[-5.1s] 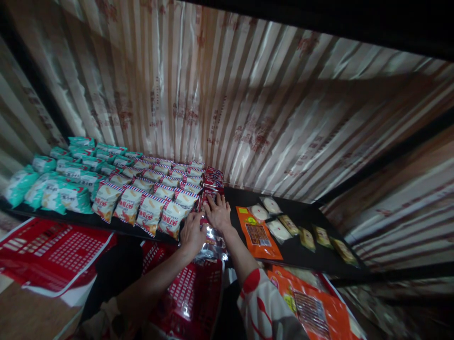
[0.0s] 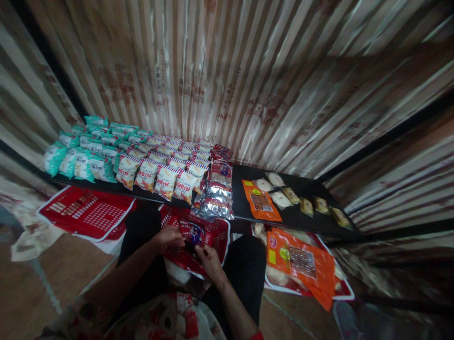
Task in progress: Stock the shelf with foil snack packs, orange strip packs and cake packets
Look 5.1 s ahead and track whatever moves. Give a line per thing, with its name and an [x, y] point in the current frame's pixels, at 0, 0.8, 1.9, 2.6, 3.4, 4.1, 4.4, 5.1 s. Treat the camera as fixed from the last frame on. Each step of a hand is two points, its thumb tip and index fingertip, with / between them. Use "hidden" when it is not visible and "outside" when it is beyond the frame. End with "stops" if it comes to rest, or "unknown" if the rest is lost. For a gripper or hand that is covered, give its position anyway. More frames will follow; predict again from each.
red and silver foil snack pack: [193, 237] [205, 227] [226, 209] [242, 174] [249, 150] [230, 152] [228, 151] [223, 152]
right hand: [197, 246]/[194, 253] [210, 234]/[204, 237] [232, 215]/[231, 209] [249, 176]/[249, 173] [251, 152]/[253, 152] [234, 150]/[236, 147] [230, 152]/[233, 147] [227, 155]/[225, 153]

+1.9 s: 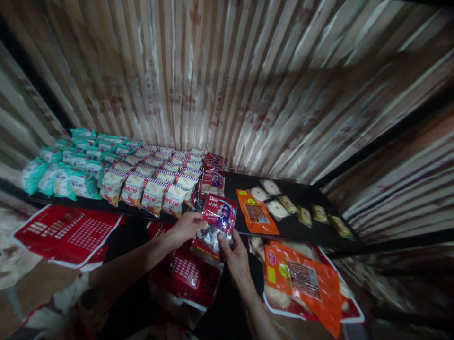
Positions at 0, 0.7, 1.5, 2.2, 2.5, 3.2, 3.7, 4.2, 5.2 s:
red and silver foil snack pack: [215, 228] [232, 186] [240, 159] [221, 162] [218, 161] [214, 161] [213, 161] [213, 163] hidden
left hand: [210, 224]/[207, 228] [224, 188]/[222, 181] [211, 167]/[214, 170] [214, 167]/[216, 163] [214, 171]/[218, 165] [213, 174]/[216, 171] [212, 173]/[216, 170] [216, 182]/[219, 178] [176, 259]/[177, 264]
right hand: [220, 235]/[220, 226] [239, 188]/[240, 184] [242, 161]/[244, 161] [224, 159]/[227, 156] [221, 162]/[224, 156] [218, 164]/[216, 162] [217, 163]/[215, 162] [220, 171]/[215, 171] [180, 254]/[171, 247]

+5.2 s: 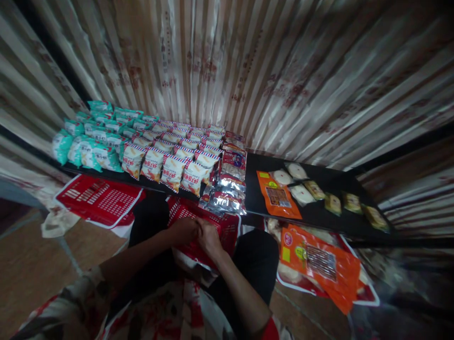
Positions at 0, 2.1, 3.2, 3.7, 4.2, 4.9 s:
red and silver foil snack pack: hidden hidden [199, 254] [200, 260] [196, 241] [214, 222]
left hand: [196, 232]/[197, 236] [190, 236]/[192, 234] [187, 249]/[197, 241] [205, 258]/[208, 243] [205, 255]/[215, 240] [208, 208]/[209, 203]

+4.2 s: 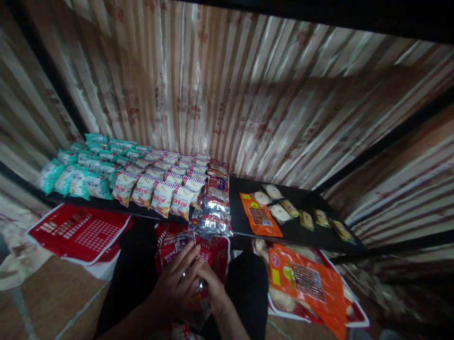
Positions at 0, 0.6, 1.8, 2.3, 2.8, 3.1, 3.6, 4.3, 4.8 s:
red and silver foil snack pack: [184, 264] [202, 242] [227, 182] [222, 171] [221, 171] stops
left hand: [193, 277]/[203, 261] [195, 229]/[197, 224] [225, 173]/[224, 172] [222, 167]/[222, 163] [220, 170]/[221, 169] [218, 159]/[220, 158] [215, 164]/[218, 162] [214, 165]/[216, 166] [219, 169]/[219, 171]
right hand: [195, 269]/[190, 260] [213, 242]/[208, 230] [233, 180]/[238, 172] [228, 167]/[228, 162] [226, 167]/[224, 164] [228, 164]/[226, 160] [226, 166]/[225, 164] [227, 169]/[225, 168] [228, 170]/[226, 168]

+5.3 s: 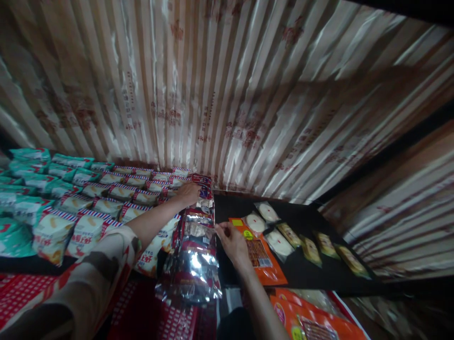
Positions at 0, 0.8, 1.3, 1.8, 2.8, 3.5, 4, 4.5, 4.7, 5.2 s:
red and silver foil snack pack: [199, 232] [199, 241] [243, 272] [225, 256] [197, 231] stops
left hand: [198, 193]/[199, 195] [198, 196]/[198, 197] [200, 198]/[200, 198] [198, 191]/[200, 193] [200, 188]/[200, 192] [209, 217]/[207, 206] [208, 221]/[206, 205] [211, 222]/[206, 210] stops
right hand: [217, 225]/[218, 229] [216, 243]/[219, 251] [260, 274]/[262, 277] unknown

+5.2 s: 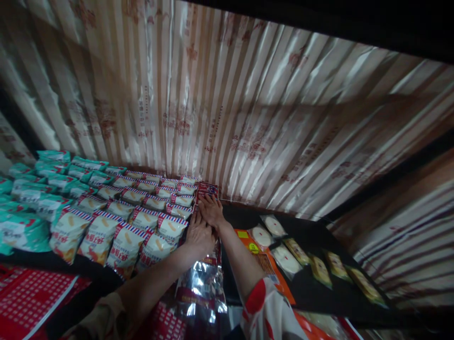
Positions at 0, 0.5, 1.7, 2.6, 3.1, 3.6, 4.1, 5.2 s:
left hand: [217, 231]/[214, 218] [217, 232]/[217, 217] outside/[182, 338] [167, 321]/[169, 294] [154, 327]/[159, 301] [140, 301]/[147, 282] [134, 300]/[141, 281] [117, 272]/[119, 264]
right hand: [200, 202]/[199, 197] [208, 198]/[205, 195] [223, 324]/[228, 295] [226, 274]/[221, 258] [244, 296]/[239, 273] [154, 307]/[158, 280] [144, 293]/[152, 263] [139, 299]/[135, 274]

